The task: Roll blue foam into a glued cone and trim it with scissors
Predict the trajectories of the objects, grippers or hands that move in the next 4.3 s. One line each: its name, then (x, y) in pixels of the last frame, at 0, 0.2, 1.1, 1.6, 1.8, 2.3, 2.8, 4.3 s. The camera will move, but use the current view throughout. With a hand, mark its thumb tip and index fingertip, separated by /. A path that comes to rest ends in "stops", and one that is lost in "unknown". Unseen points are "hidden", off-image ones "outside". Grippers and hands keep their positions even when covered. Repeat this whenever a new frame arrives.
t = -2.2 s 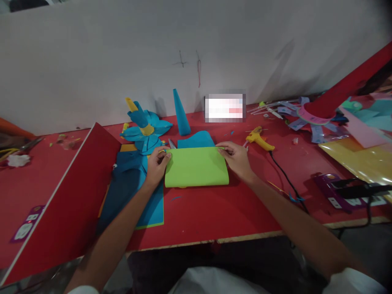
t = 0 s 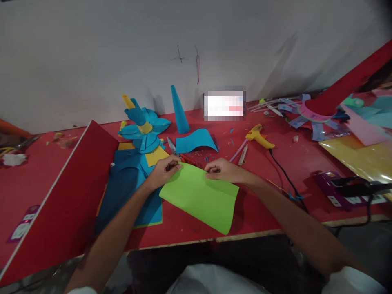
lime green foam sheet: (201, 196) (202, 199) (202, 200) (202, 200) (202, 200) (202, 200) (204, 199) (200, 156)
left hand: (181, 165)/(179, 165) (183, 167)/(181, 167) (184, 167)/(181, 168) (184, 167)/(181, 168) (184, 167)/(181, 168) (184, 167)/(181, 168) (185, 167)/(183, 168) (184, 160)/(179, 155)
right hand: (203, 178)/(206, 179) (202, 181)/(210, 182) (203, 184)/(214, 182) (202, 185)/(214, 183) (202, 184)/(214, 183) (202, 184)/(214, 183) (204, 182)/(218, 178) (212, 151)/(224, 160)

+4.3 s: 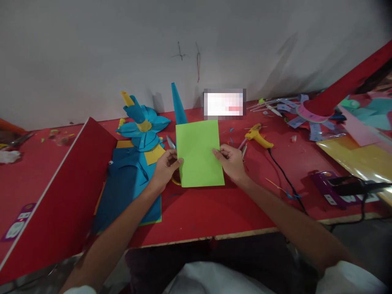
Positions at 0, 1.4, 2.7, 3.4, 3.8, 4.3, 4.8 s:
lime green foam sheet: (200, 154) (198, 167) (197, 168) (196, 167) (199, 168) stops
left hand: (184, 159)/(179, 154) (187, 165)/(184, 159) (173, 152)/(173, 152) (161, 146)/(165, 157) (183, 161)/(175, 174) (184, 161)/(174, 177) (187, 168)/(179, 178)
right hand: (212, 150)/(223, 159) (207, 156)/(219, 162) (205, 160)/(217, 164) (206, 159)/(217, 164) (208, 157)/(217, 163) (210, 154)/(221, 161) (211, 152)/(219, 160)

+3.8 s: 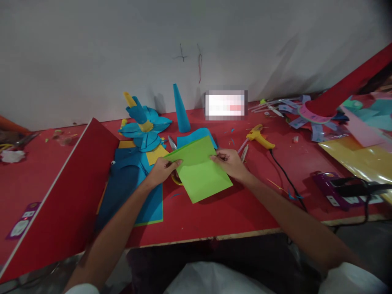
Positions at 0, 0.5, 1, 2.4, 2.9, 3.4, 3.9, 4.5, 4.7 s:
lime green foam sheet: (200, 168) (199, 166) (202, 166) (200, 161) (205, 166) (206, 155) (207, 157) (209, 148) (202, 156)
left hand: (184, 161)/(176, 174) (185, 161)/(176, 177) (189, 168)/(180, 178) (193, 172)/(194, 167) (195, 176)/(197, 174) (197, 184)/(201, 177) (195, 175)/(192, 182) (193, 171)/(187, 179) (193, 173)/(190, 179)
right hand: (210, 157)/(219, 163) (211, 154)/(222, 161) (212, 153)/(220, 160) (216, 153)/(221, 161) (217, 154)/(220, 161) (220, 148)/(224, 155) (220, 148)/(225, 157) (222, 145)/(227, 153) (217, 149)/(225, 156)

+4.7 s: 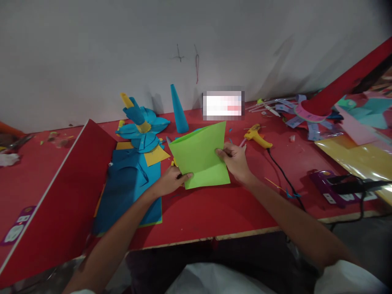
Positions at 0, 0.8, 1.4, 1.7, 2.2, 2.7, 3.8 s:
lime green foam sheet: (201, 156) (198, 155) (195, 159) (194, 161) (195, 164) (194, 165) (196, 159)
left hand: (192, 174)/(189, 179) (191, 171)/(188, 177) (177, 156)/(169, 169) (171, 151)/(163, 161) (167, 150)/(165, 157) (166, 148)/(164, 154) (182, 162)/(173, 175)
right hand: (216, 149)/(223, 156) (208, 154)/(210, 159) (206, 159)/(216, 166) (204, 161)/(212, 167) (204, 163)/(211, 168) (204, 163)/(212, 169) (208, 156)/(212, 162)

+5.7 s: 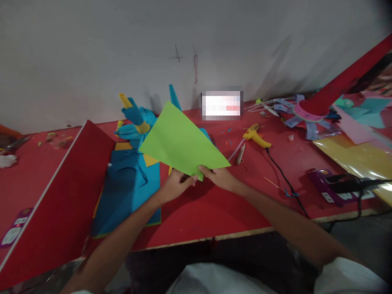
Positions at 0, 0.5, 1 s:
lime green foam sheet: (181, 145) (179, 150) (196, 163)
left hand: (198, 176)/(193, 184) (196, 172)/(191, 183) (186, 168)/(185, 165)
right hand: (198, 166)/(193, 164) (197, 170)/(198, 177) (197, 174)/(201, 178)

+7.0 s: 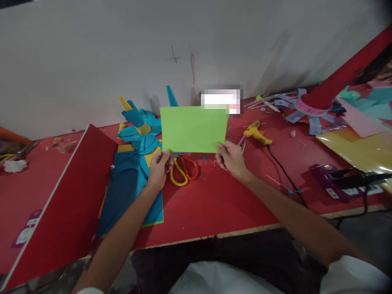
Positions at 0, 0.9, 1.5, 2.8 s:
lime green foam sheet: (194, 130) (198, 166) (204, 172) (207, 160)
left hand: (172, 150)/(169, 158) (178, 161)/(170, 169) (177, 156)/(176, 157) (187, 171)/(192, 170)
right hand: (216, 144)/(221, 152) (222, 142)/(209, 152) (205, 154)/(214, 160) (216, 144)/(220, 152)

